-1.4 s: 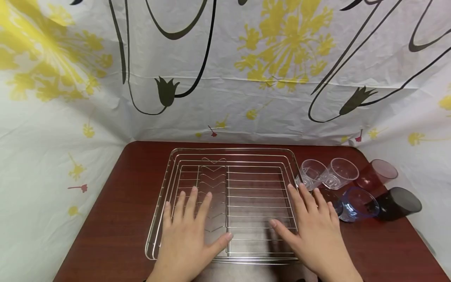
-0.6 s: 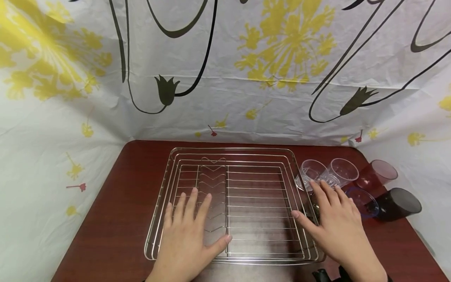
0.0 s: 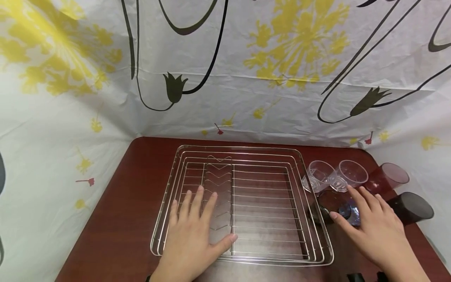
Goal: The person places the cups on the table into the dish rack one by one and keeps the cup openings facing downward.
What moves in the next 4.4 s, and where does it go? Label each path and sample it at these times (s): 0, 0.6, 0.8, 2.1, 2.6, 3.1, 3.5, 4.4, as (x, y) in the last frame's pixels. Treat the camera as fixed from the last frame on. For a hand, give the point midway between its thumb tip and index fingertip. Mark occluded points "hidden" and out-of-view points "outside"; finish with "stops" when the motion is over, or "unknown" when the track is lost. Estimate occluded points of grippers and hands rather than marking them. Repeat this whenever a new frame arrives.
right hand: (345, 201) (364, 197) (372, 198) (373, 206) (370, 206) (367, 205) (364, 201) (364, 201)

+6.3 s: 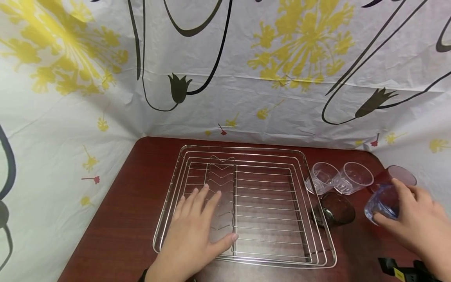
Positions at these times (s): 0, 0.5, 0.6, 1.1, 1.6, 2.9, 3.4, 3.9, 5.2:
blue transparent cup: (383, 204) (375, 199) (373, 199) (353, 195) (335, 194) (309, 196) (304, 198) (298, 200) (284, 202)
right hand: (390, 196) (379, 192) (376, 191) (357, 189) (339, 189) (308, 190) (304, 193) (297, 196) (283, 198)

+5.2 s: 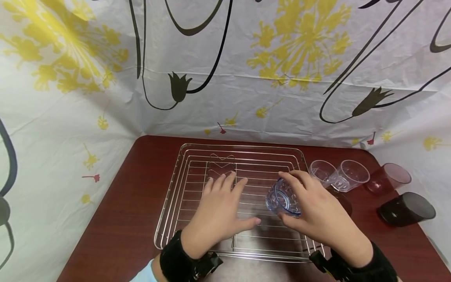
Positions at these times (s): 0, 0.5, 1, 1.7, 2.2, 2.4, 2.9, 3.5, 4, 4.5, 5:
blue transparent cup: (283, 198) (281, 198) (279, 197) (273, 198) (273, 196) (273, 196) (271, 193) (273, 192) (274, 190) (273, 193) (266, 188)
left hand: (256, 200) (260, 200) (262, 200) (263, 198) (260, 196) (259, 196) (257, 193) (263, 190) (276, 187) (277, 188) (270, 183)
right hand: (283, 194) (280, 194) (278, 194) (273, 195) (277, 193) (279, 192) (280, 193) (280, 193) (277, 191) (279, 190) (293, 177)

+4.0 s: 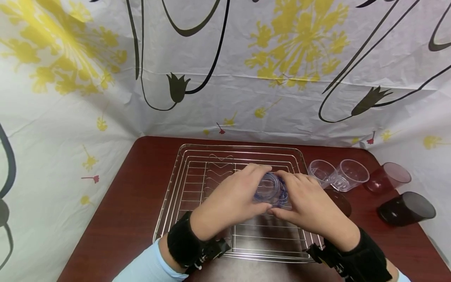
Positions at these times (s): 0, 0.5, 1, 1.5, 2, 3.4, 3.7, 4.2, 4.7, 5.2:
blue transparent cup: (271, 190) (270, 192) (263, 187) (257, 180) (254, 177) (251, 173) stops
left hand: (273, 187) (275, 188) (268, 183) (264, 175) (262, 171) (259, 165) (256, 166) (259, 181) (241, 192) (240, 198)
right hand: (275, 191) (277, 190) (291, 177) (293, 176) (295, 177) (301, 177) (302, 178) (307, 177) (317, 176) (329, 173)

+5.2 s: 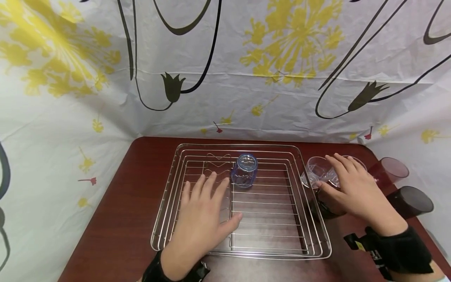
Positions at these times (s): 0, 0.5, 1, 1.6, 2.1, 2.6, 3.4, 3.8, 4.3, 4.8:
clear plastic cup: (347, 170) (347, 170) (347, 170) (347, 170) (347, 170) (347, 170) (337, 168) (336, 168) (337, 170) (341, 174)
left hand: (237, 197) (237, 199) (240, 204) stops
right hand: (326, 170) (339, 168) (344, 167) (349, 166) (347, 166) (347, 165) (345, 164) (343, 164) (344, 166) (348, 170)

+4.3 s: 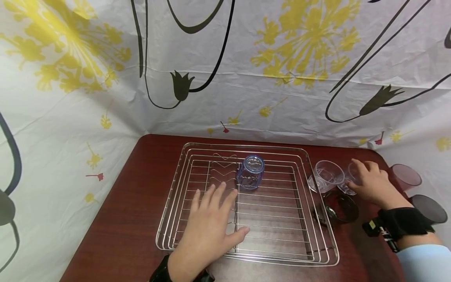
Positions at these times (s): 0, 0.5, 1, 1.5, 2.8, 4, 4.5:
clear plastic cup: (352, 177) (355, 180) (358, 182) (362, 184) (368, 176) (341, 170) (328, 171)
left hand: (245, 210) (246, 209) (245, 204) (248, 199) (249, 187) (250, 191) (251, 191)
right hand: (354, 171) (358, 175) (360, 174) (364, 175) (369, 168) (342, 164) (328, 167)

